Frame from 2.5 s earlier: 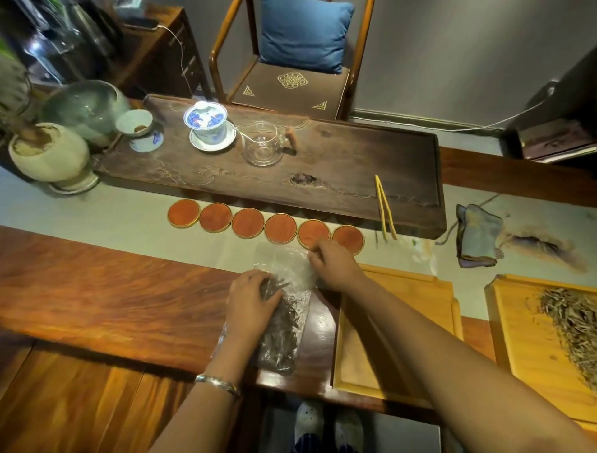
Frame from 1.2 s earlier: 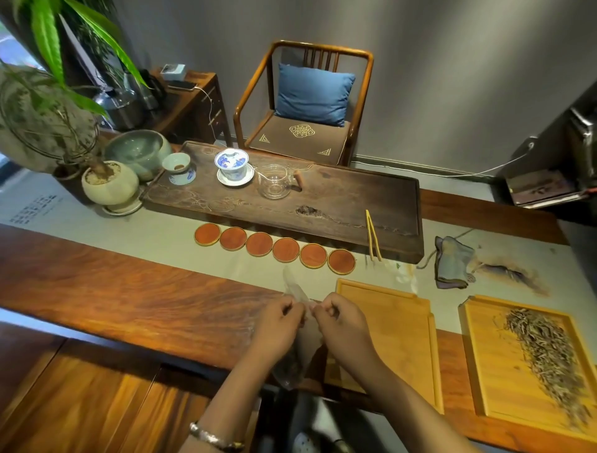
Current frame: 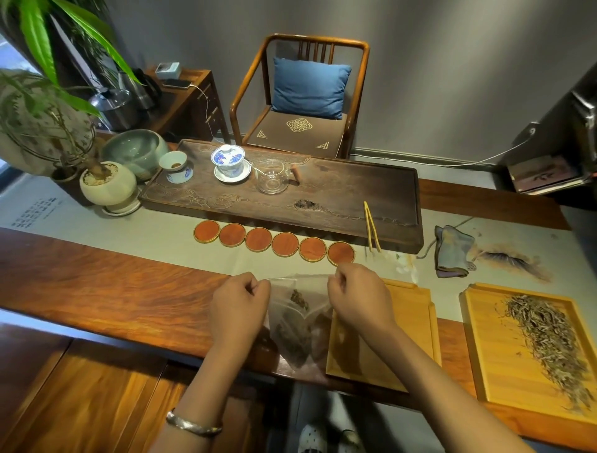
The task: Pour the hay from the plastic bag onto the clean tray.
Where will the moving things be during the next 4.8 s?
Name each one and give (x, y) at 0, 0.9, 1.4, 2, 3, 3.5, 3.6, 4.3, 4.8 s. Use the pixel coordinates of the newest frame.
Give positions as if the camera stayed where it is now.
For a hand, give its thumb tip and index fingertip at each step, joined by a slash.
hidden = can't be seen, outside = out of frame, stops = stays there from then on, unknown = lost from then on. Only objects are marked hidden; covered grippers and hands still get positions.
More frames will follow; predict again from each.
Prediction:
clear plastic bag: (298, 319) (312, 310) (355, 289) (401, 322) (388, 356) (397, 354) (399, 351) (410, 352) (402, 340)
bunch of dark dried hay: (295, 332) (307, 334) (346, 326) (387, 365) (388, 376) (396, 362) (398, 358) (399, 336) (394, 332)
left hand: (260, 281)/(259, 299) (329, 325)/(276, 260) (366, 314)/(339, 269) (390, 353)/(382, 338) (370, 342)/(380, 367) (384, 337)/(386, 360) (384, 340)/(381, 364) (397, 341)/(395, 330) (356, 293)/(369, 306)
right hand: (336, 275)/(339, 288) (346, 280)/(348, 298) (317, 346)/(338, 309) (389, 386)/(379, 353) (426, 373)/(420, 400) (431, 357)/(429, 383) (433, 356)/(430, 381) (447, 324)/(431, 343) (441, 315)/(432, 334)

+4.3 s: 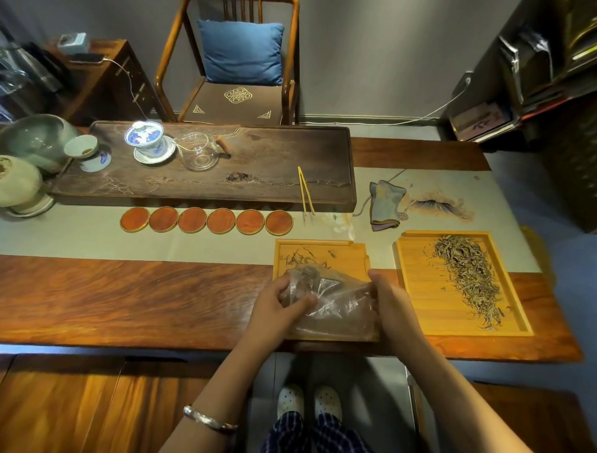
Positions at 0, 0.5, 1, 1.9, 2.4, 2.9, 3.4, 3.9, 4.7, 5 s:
clear plastic bag: (331, 304) (325, 294) (329, 278) (331, 267) (330, 266) (331, 259) (329, 256) (322, 261) (217, 276) (219, 282)
left hand: (317, 296)/(314, 286) (277, 257)/(294, 268) (278, 253)/(289, 244) (294, 251)/(294, 237) (288, 244)/(296, 234) (283, 248)/(276, 226) (276, 242)/(274, 220) (272, 256)/(278, 249) (181, 303)/(184, 298) (179, 304)/(180, 305)
right hand: (365, 272)/(352, 292) (360, 265)/(353, 284) (366, 258)/(361, 271) (393, 250)/(387, 279) (392, 241)/(380, 264) (390, 239)/(376, 266) (395, 234)/(383, 256) (376, 257)/(366, 274) (244, 311)/(253, 318) (238, 329)/(247, 341)

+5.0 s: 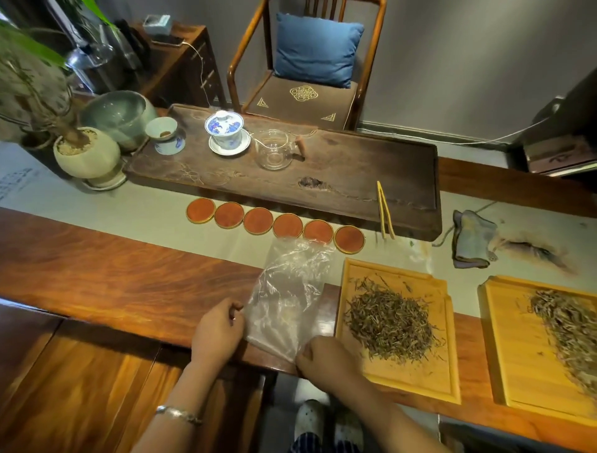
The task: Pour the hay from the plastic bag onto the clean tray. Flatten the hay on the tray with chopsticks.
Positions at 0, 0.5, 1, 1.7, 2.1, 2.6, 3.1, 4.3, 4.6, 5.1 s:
bamboo chopsticks: (384, 209) (384, 209) (382, 227) (424, 339) (405, 336) (390, 347) (377, 356) (379, 368) (371, 357) (378, 349)
left hand: (239, 312)/(240, 313) (346, 296)/(350, 293) (345, 313)/(344, 307) (343, 315)/(342, 319) (339, 315)/(336, 325) (340, 316)/(338, 320) stops
right hand: (302, 355)/(313, 372) (405, 217)/(400, 199) (398, 220)/(390, 213) (429, 360)/(423, 348) (412, 357)/(415, 351) (395, 367)/(399, 355) (383, 375)/(390, 363) (390, 385)/(391, 375) (381, 376)/(384, 364) (384, 369)/(389, 357)

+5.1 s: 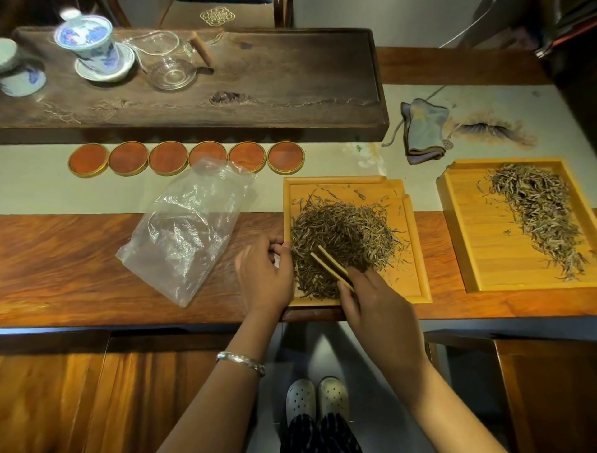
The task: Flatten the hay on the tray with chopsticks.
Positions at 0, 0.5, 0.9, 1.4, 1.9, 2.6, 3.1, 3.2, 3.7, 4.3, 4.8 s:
bamboo chopsticks: (333, 267) (363, 263) (397, 262) (413, 268) (406, 267) (401, 296) (360, 296) (342, 296) (334, 288) (349, 221) (332, 224)
right hand: (343, 287)/(348, 273) (368, 278)/(372, 270) (402, 283)/(407, 275) (418, 286)/(422, 273) (412, 285)/(415, 280) (406, 321)/(408, 310) (368, 321)/(373, 306) (351, 322)/(356, 307) (343, 309)/(347, 294) (355, 233)/(362, 228) (338, 233)/(343, 229)

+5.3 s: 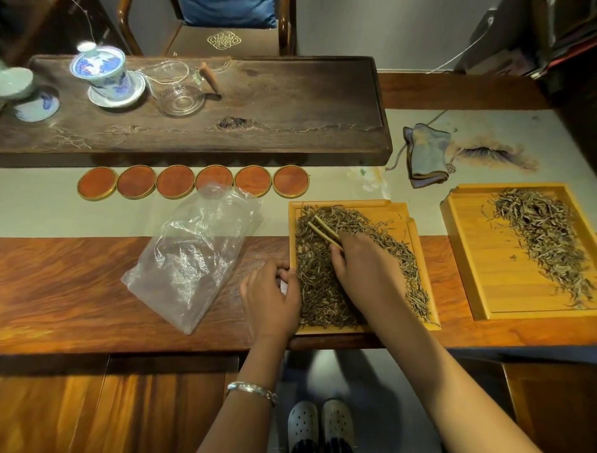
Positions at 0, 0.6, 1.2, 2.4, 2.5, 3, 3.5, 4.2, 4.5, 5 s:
bamboo chopsticks: (326, 233) (327, 228) (328, 254) (359, 284) (386, 271) (400, 246) (398, 229) (372, 225) (373, 226) (364, 233)
right hand: (334, 241)/(339, 241) (335, 237)/(341, 234) (337, 264)/(340, 261) (367, 303)/(369, 291) (391, 291)/(393, 281) (406, 255)/(410, 252) (408, 242)/(415, 245) (383, 236)/(391, 240) (383, 236)/(390, 240) (371, 244)/(378, 249)

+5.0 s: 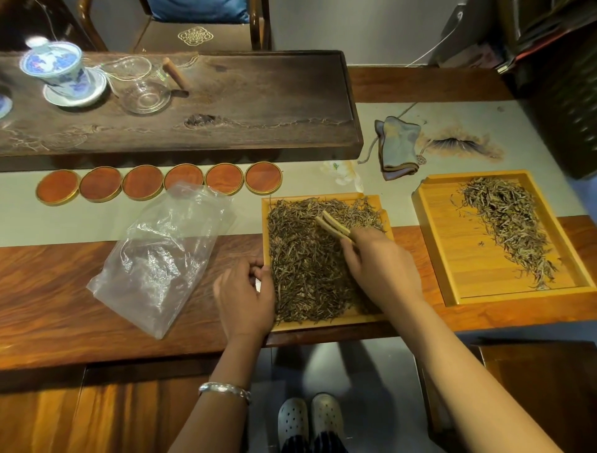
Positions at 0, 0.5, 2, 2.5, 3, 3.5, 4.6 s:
bamboo chopsticks: (336, 227) (346, 252) (356, 304) (367, 311) (372, 224) (364, 215) (368, 223)
right hand: (343, 238)/(351, 242) (356, 266)/(364, 267) (371, 328)/(375, 309) (377, 332)/(380, 321) (382, 233)/(389, 240) (373, 223)/(381, 228) (377, 229)/(386, 237)

